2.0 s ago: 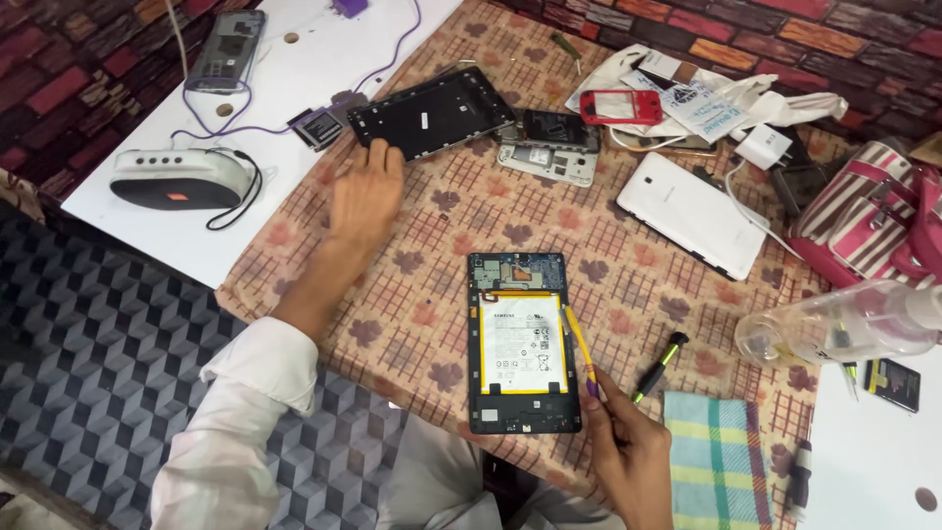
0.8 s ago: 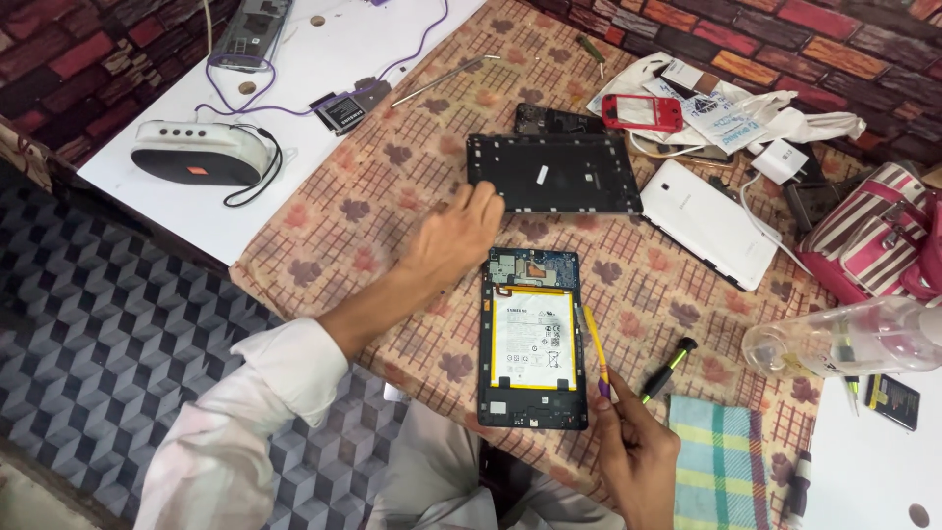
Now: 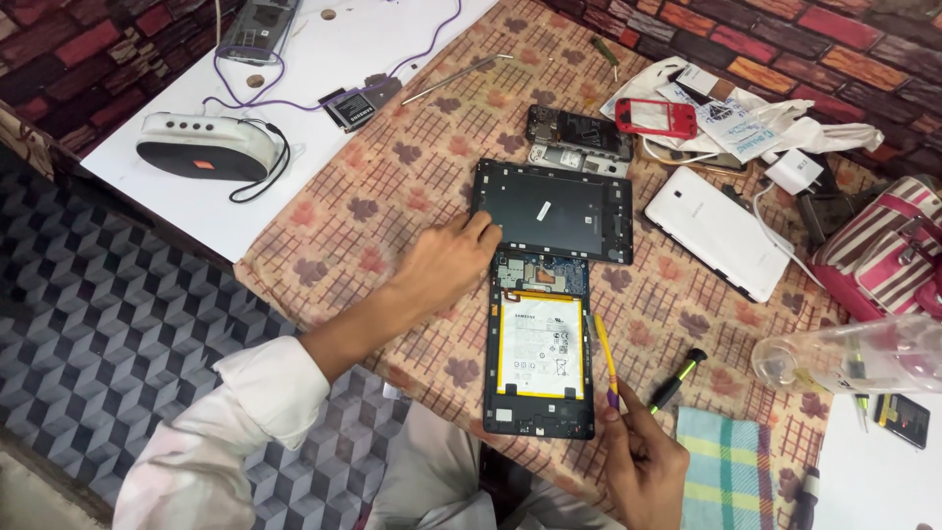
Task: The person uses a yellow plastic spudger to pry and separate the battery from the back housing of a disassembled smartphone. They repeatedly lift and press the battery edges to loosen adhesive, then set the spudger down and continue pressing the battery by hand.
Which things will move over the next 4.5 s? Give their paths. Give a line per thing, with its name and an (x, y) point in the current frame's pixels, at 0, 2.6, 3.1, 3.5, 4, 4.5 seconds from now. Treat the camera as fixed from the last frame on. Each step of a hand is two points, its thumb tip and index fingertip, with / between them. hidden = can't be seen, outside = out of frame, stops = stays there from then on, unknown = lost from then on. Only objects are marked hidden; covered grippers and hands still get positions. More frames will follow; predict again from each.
yellow and purple toothbrush-like tool: (612, 386) hidden hidden hidden (590, 423) (592, 403)
left hand: (468, 254)/(483, 235) outside outside (464, 69)/(471, 70) (496, 221)/(511, 141) (486, 247)/(505, 136)

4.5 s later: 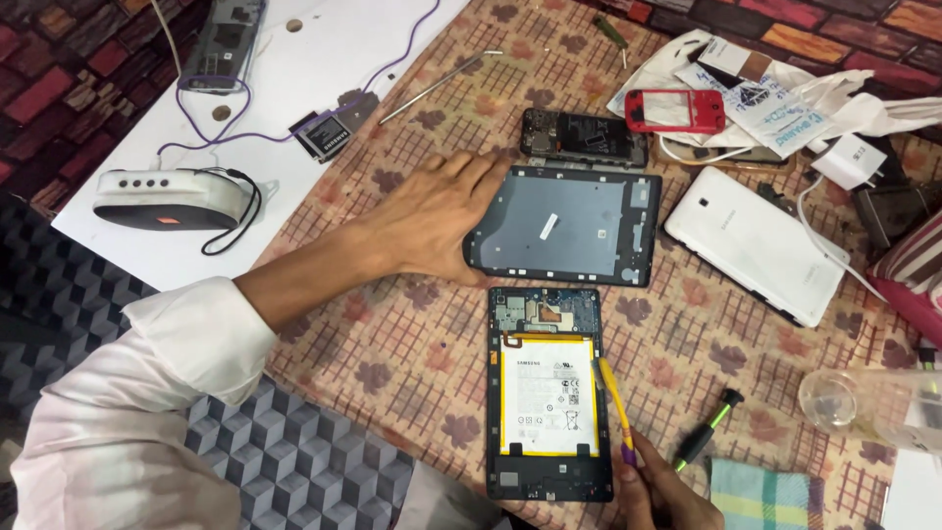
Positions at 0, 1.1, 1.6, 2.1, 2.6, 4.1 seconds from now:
left hand: (487, 288)/(496, 155) (482, 292)/(504, 159) (556, 261)/(560, 184) (560, 259)/(557, 172) (581, 370)/(633, 272) (597, 303)/(629, 292)

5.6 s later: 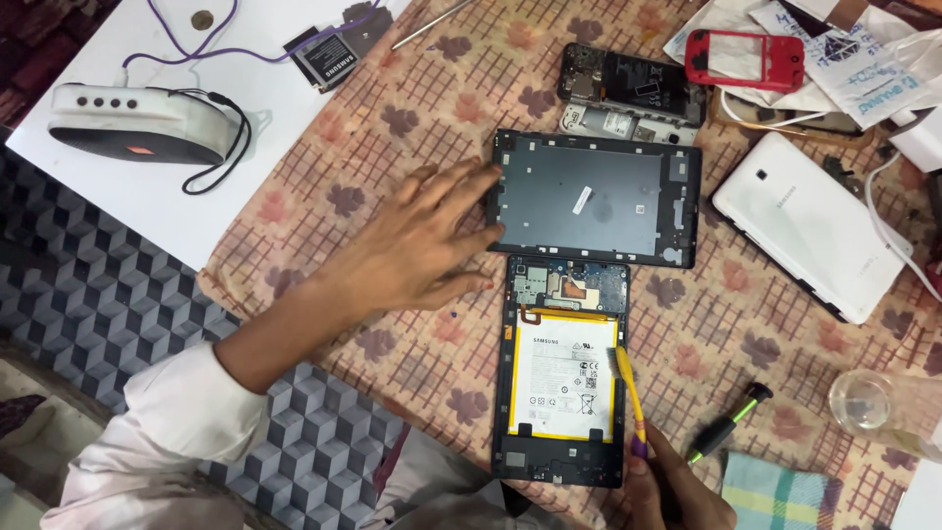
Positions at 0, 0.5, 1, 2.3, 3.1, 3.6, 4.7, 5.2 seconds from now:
yellow and purple toothbrush-like tool: (639, 428) (639, 431) (643, 430) (630, 432) (624, 435) (622, 436) (619, 429) (609, 423)
left hand: (484, 289)/(492, 232) (498, 260)/(487, 165) (545, 266)/(544, 163) (571, 249)/(588, 177) (608, 253)/(649, 158) (632, 246)/(658, 141) (637, 232)/(671, 142) (554, 204)/(554, 105)
right hand: (643, 456)/(651, 429) (642, 463)/(653, 433) (646, 459)/(655, 430) (634, 463)/(649, 431) (629, 465)/(642, 434) (623, 466)/(640, 436) (622, 463)/(637, 430) (619, 463)/(629, 432)

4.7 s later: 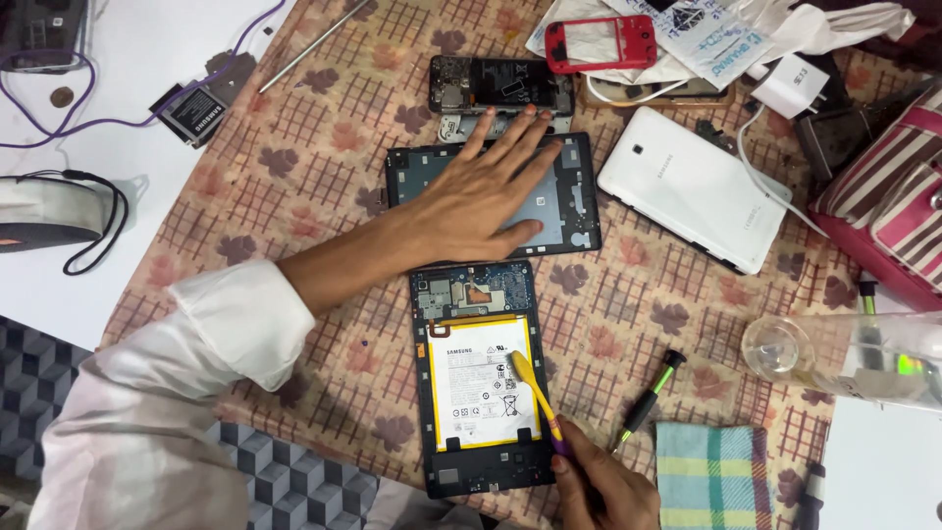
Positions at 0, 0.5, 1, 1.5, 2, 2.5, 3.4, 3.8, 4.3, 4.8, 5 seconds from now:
black tablet back cover: (493, 200) (493, 200) (493, 200) (499, 198) (474, 206) (377, 145) (242, 333) (269, 298) (306, 288) stops
yellow and purple toothbrush-like tool: (552, 424) (546, 419) (554, 419) (557, 408) (560, 410) (567, 423) (561, 412) (569, 392) (568, 393) stops
left hand: (536, 230)/(549, 141) (444, 217)/(428, 122) (469, 233)/(443, 97) (388, 190)/(376, 184) (369, 198)/(366, 185) (246, 182)/(257, 151) (121, 448)/(96, 396) (149, 413)/(118, 364) (169, 219)/(181, 195) (192, 206)/(186, 197) (217, 256)/(229, 243)
right hand: (560, 457)/(569, 422) (560, 457)/(565, 425) (565, 455)/(566, 421) (569, 447)/(575, 416) (568, 452)/(575, 412) (574, 462)/(582, 425) (565, 448)/(577, 412) (574, 431)/(579, 399) (574, 435)/(580, 398) stops

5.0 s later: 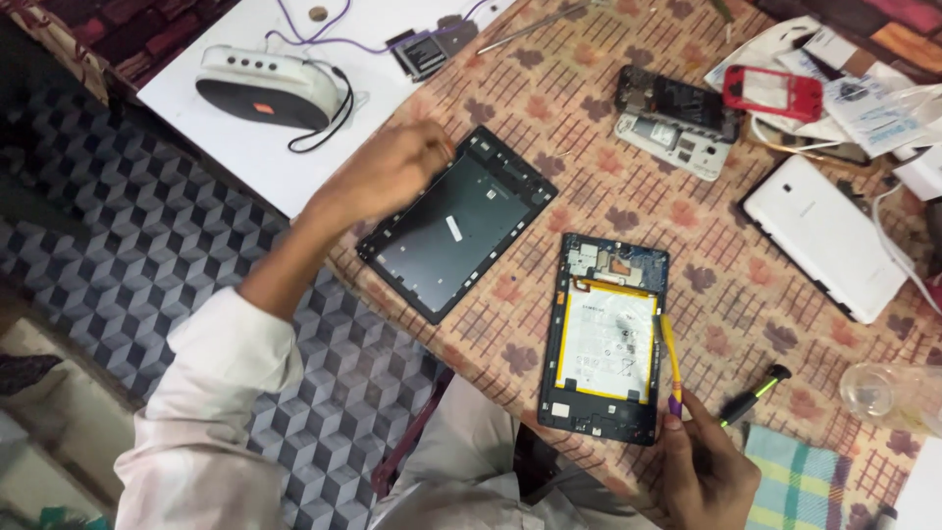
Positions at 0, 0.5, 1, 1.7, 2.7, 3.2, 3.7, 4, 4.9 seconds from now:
yellow and purple toothbrush-like tool: (676, 387) (674, 392) (672, 391) (668, 390) (665, 384) (616, 432) (614, 434) (614, 427) (667, 394)
left hand: (436, 164)/(442, 159) (466, 209)/(463, 210) (450, 186)/(459, 187) (412, 151)/(413, 141) (547, 25)/(558, 15) unknown
right hand: (674, 425)/(685, 397) (671, 427)/(684, 398) (671, 426)/(685, 398) (668, 421)/(678, 398) (666, 415)/(677, 393) (606, 448)/(609, 429) (600, 450)/(604, 425) (607, 451)/(613, 421) (670, 426)/(683, 395)

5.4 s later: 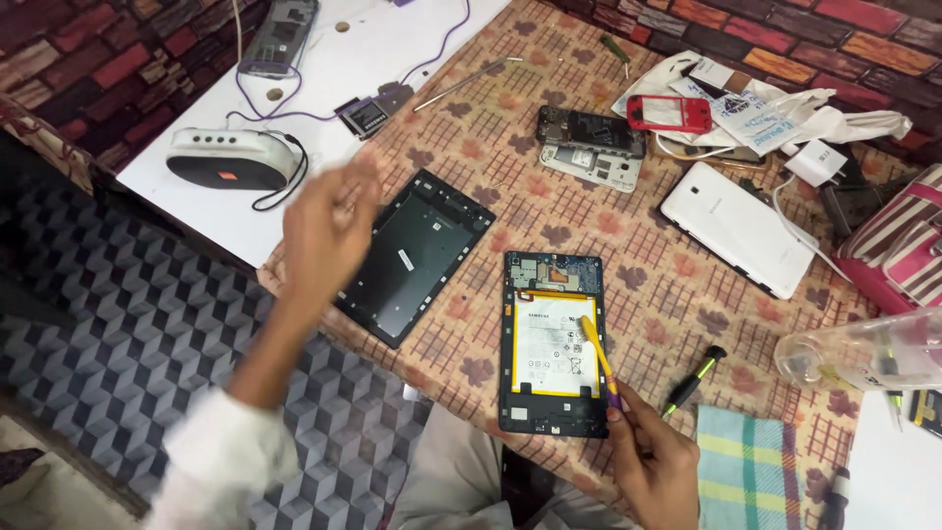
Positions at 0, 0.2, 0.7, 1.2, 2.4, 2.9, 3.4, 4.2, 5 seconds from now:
yellow and purple toothbrush-like tool: (609, 380) (610, 378) (629, 395) (632, 391) (617, 365) (625, 358) (621, 351) (629, 358) (623, 363)
left hand: (370, 186)/(366, 171) (434, 310)/(425, 302) (484, 337)/(472, 308) (505, 346)/(486, 309) (504, 346)/(499, 347) (516, 345)/(505, 303) (509, 346)/(502, 309) (434, 301)/(451, 309) (434, 342)/(547, 307)
right hand: (615, 411)/(623, 380) (617, 411)/(621, 381) (637, 431)/(638, 398) (634, 424)/(638, 398) (620, 399)/(625, 376) (625, 397)/(617, 392) (636, 399)/(629, 380) (627, 386)/(638, 363) (626, 397)/(633, 378)

